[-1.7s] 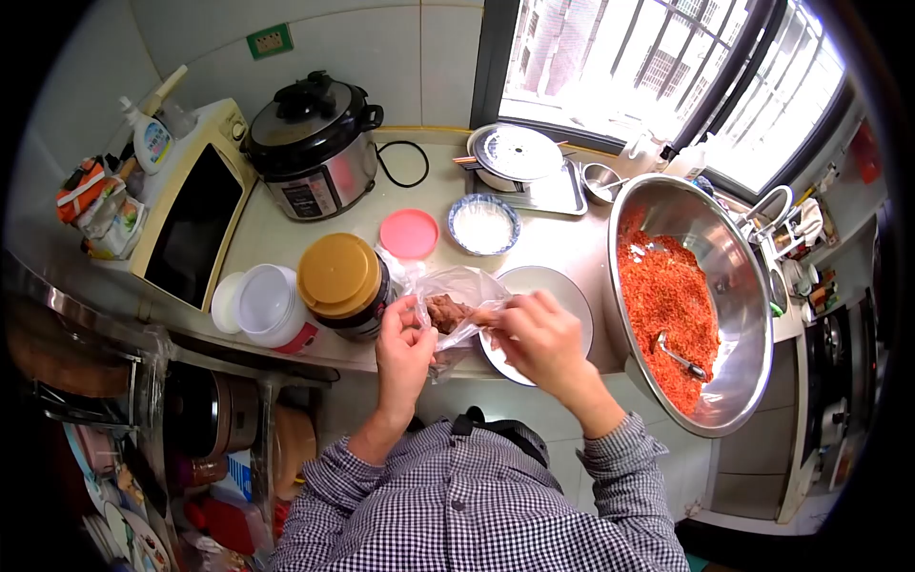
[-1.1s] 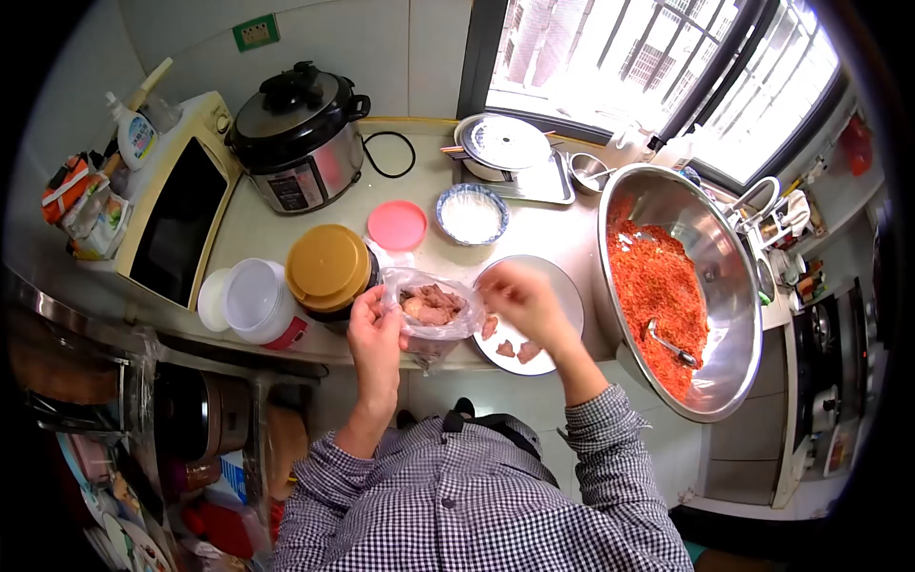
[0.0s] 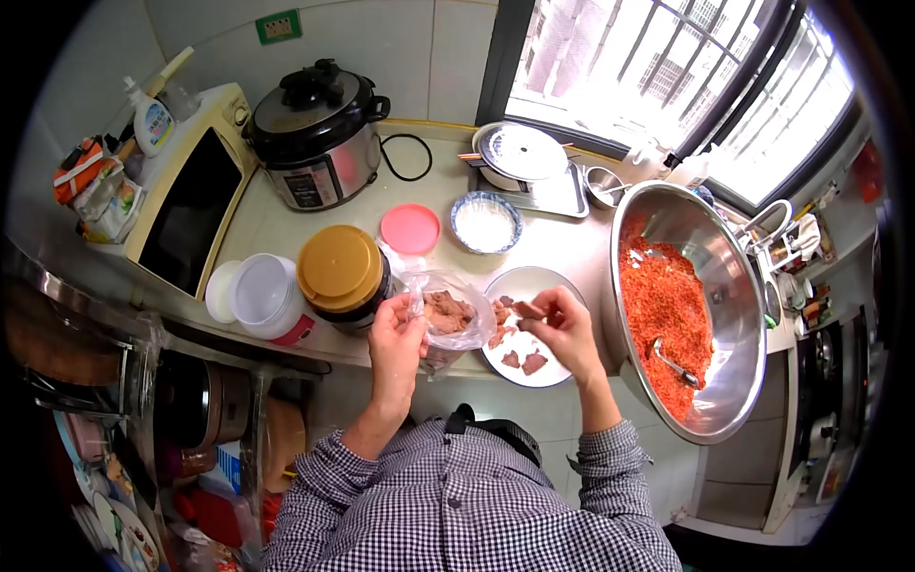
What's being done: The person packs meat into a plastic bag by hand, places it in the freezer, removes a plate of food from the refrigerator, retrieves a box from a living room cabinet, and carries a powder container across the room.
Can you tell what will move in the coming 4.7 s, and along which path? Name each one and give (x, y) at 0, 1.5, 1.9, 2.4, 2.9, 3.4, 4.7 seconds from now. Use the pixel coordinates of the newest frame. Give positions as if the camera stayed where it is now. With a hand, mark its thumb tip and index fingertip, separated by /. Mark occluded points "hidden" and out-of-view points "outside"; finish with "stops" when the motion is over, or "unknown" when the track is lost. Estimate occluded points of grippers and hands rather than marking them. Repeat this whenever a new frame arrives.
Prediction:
dark meat chunk: (533, 363) (447, 284) hidden hidden hidden hidden hidden
reddish meat chunk: hidden hidden hidden hidden (525, 329) (450, 302) hidden
left hand: (423, 318)/(414, 299) (410, 293)/(418, 290) (394, 282)/(407, 281) (405, 293)/(415, 293) (420, 295)/(428, 295) (402, 287)/(413, 287) (448, 250)/(442, 259)
right hand: (526, 321)/(535, 312) (443, 304)/(453, 288) (492, 290)/(487, 285) (495, 323)/(499, 318) (545, 311)/(545, 303) (465, 304)/(470, 298) (498, 275)/(504, 263)

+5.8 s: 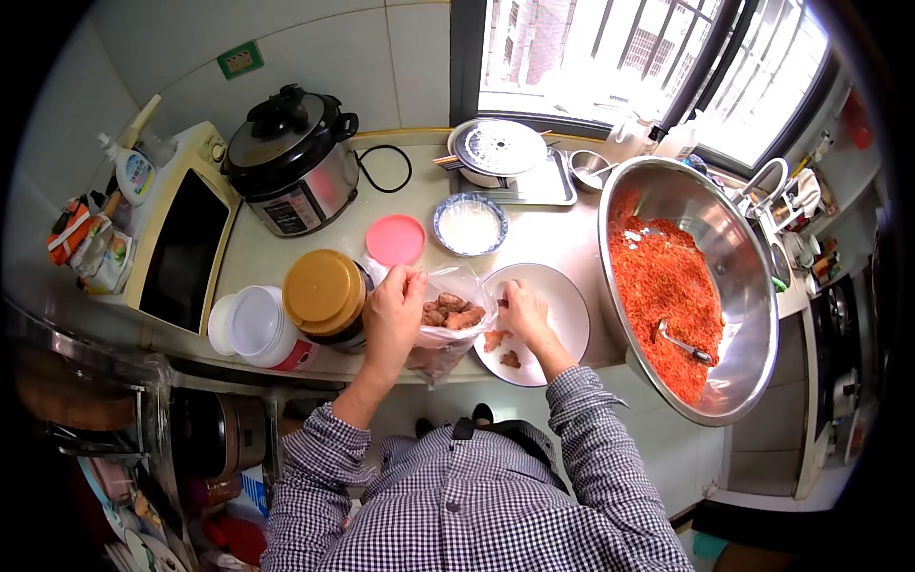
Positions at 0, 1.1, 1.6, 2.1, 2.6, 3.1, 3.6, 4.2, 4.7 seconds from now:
pink meat strip: (493, 340) (500, 345) (474, 319) stops
left hand: (423, 274)/(415, 282) (431, 282)/(425, 288) (431, 282)/(425, 288) (426, 282)/(422, 290) (423, 280)/(419, 287) (430, 287)/(427, 295) (432, 289)/(426, 296) (433, 295)/(428, 302) (437, 297)/(432, 304)
right hand: (504, 300)/(507, 296) (507, 352)/(503, 344) (496, 323)/(502, 317) (516, 358)/(523, 350) (504, 299)/(506, 294) (516, 308)/(517, 310) (540, 329)/(532, 327) (529, 339)/(520, 330) (521, 340)/(518, 335)

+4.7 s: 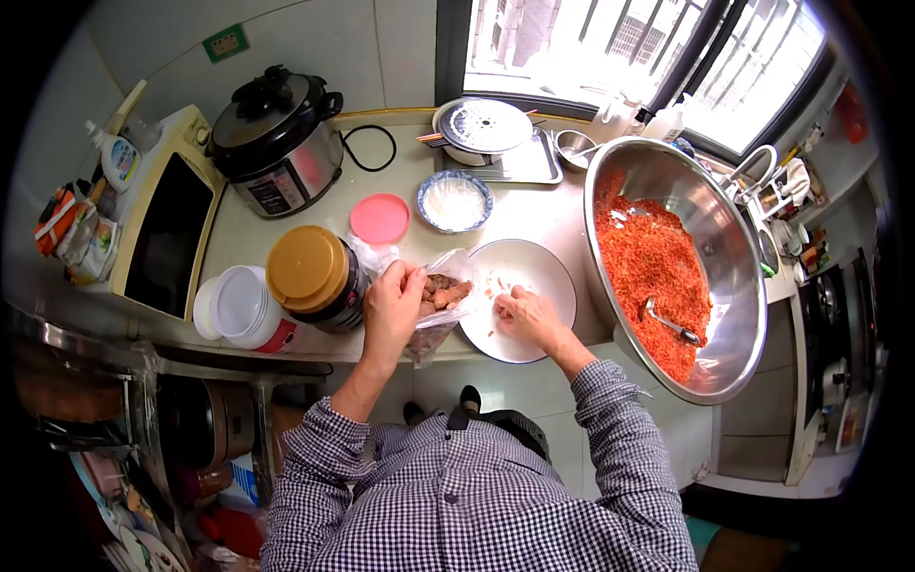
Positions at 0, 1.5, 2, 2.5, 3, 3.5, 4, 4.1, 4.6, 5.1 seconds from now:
clear plastic bag of meat: (440, 303) (447, 293) (429, 320) (605, 388) (787, 393) (807, 288) (797, 287) (802, 274) (767, 266) (761, 277)
metal faucet handle: hidden hidden hidden hidden (737, 185) (737, 185) (737, 185) (737, 185) (716, 182) (723, 180)
left hand: (421, 270)/(416, 278) (444, 298)/(436, 239) (416, 307)/(415, 298) (594, 409)/(572, 368) (795, 397)/(821, 370) (809, 293)/(830, 280) (812, 285)/(815, 275) (811, 274)/(810, 266) (773, 274)/(770, 273) (761, 280)/(758, 277)
right hand: (507, 316)/(504, 312) (496, 256)/(504, 246) (581, 330)/(564, 314) (767, 442)/(769, 420) (779, 419)/(778, 411) (794, 303)/(793, 298) (747, 204)/(748, 201) (740, 188)/(744, 185) (727, 165)/(720, 168) (724, 213)/(721, 211)

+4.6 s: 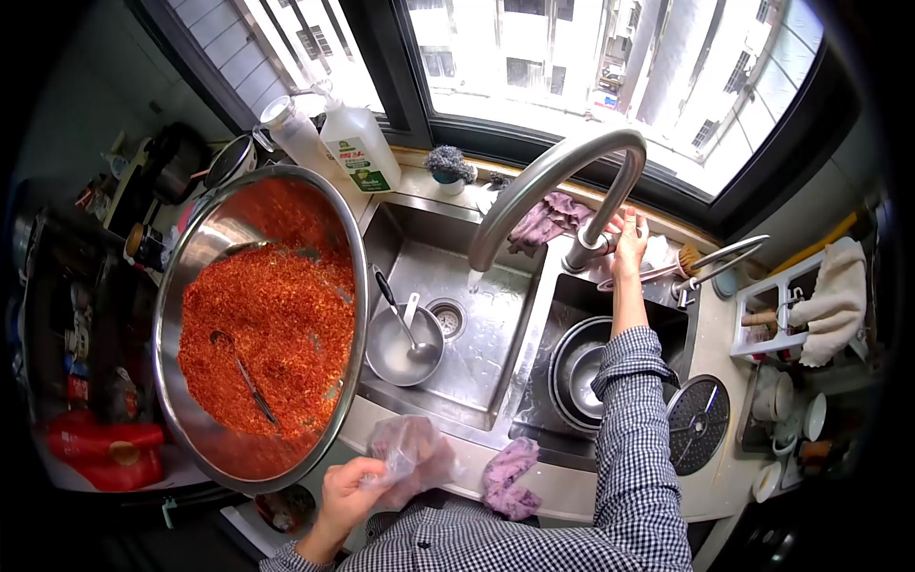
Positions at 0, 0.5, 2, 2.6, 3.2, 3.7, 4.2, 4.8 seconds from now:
clear plastic bag of meat: (409, 458) (389, 460) (378, 465) (385, 462) (387, 463) (385, 462) (379, 464) (379, 467)
pink dishcloth: (510, 478) (510, 478) (510, 478) (510, 478) (491, 445) (465, 333) (486, 351) (473, 336)
left hand: (390, 480)/(385, 472) (375, 462)/(376, 453) stops
right hand: (629, 209)/(641, 218) (464, 302)/(465, 296) (457, 320)/(462, 313) (461, 319)/(461, 313) (485, 446)/(491, 440) (460, 315)/(463, 310) (468, 323)/(469, 324) (468, 313)/(468, 313)

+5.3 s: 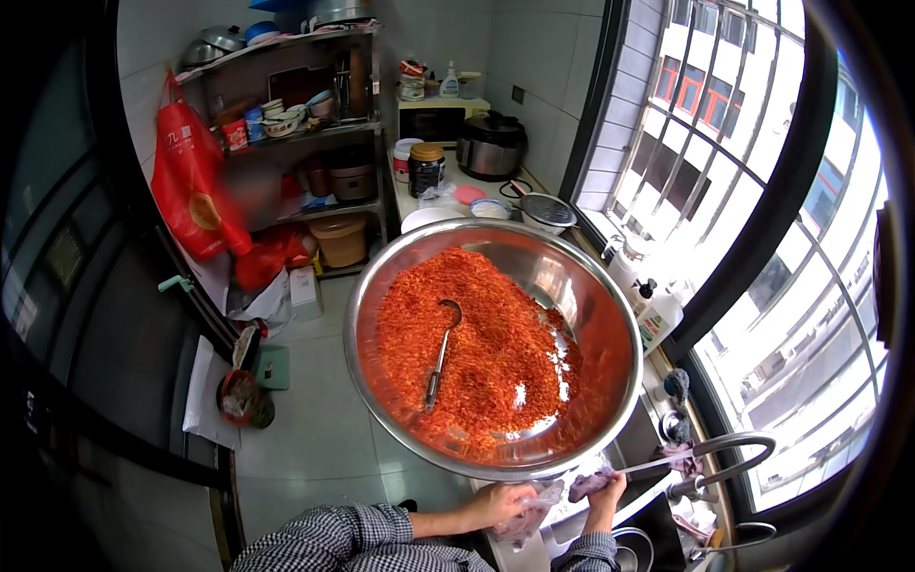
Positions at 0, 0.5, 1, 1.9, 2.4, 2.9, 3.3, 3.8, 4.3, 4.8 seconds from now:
pink dishcloth: (588, 485) hidden hidden (594, 486) (592, 489) (588, 484) hidden hidden hidden outside
right hand: (618, 468)/(606, 468) (541, 495)/(539, 495) (549, 497)/(545, 498) (606, 473)/(603, 478) (599, 474)/(596, 479) (606, 472)/(597, 476) (543, 495)/(534, 493) (543, 503)/(539, 500) (546, 504)/(548, 501) outside/(541, 571)

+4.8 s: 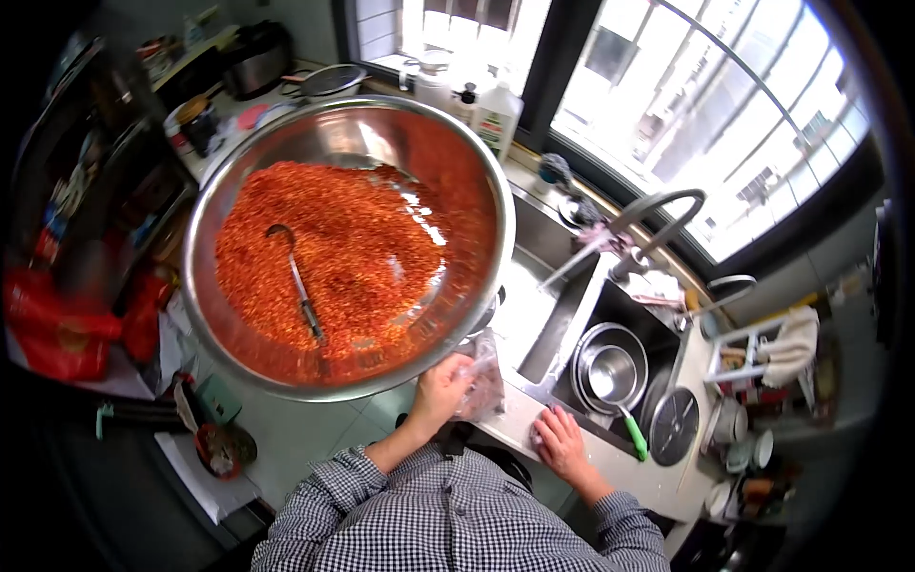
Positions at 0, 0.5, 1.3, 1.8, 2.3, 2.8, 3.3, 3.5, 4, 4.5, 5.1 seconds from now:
clear plastic bag of meat: (480, 380) (483, 379) (486, 376) (488, 375) (492, 375) (493, 375) (482, 396) (437, 428) (201, 455) (143, 387) (131, 329)
pink dishcloth: (539, 433) (554, 417) (554, 417) (554, 417) (554, 417) (554, 417) (554, 417) (554, 417) (554, 417) (554, 417) hidden
left hand: (472, 374)/(472, 367) (467, 370)/(468, 364) (466, 369)/(467, 363) (467, 366)/(468, 360) (473, 365)/(474, 359) (487, 371)/(480, 362) (480, 391)/(476, 380) (435, 425)/(431, 410) (214, 462)/(212, 454) (139, 368)/(139, 365) (120, 314)/(127, 315)
right hand: (541, 444)/(541, 424) (560, 326)/(556, 329) (550, 378)/(544, 358) (563, 288)/(564, 288) (635, 282)/(634, 287) (648, 264)/(650, 261) (645, 326)/(646, 319) (584, 375)/(581, 364) (239, 491)/(215, 409) (140, 399)/(130, 364) (132, 331)/(128, 326)

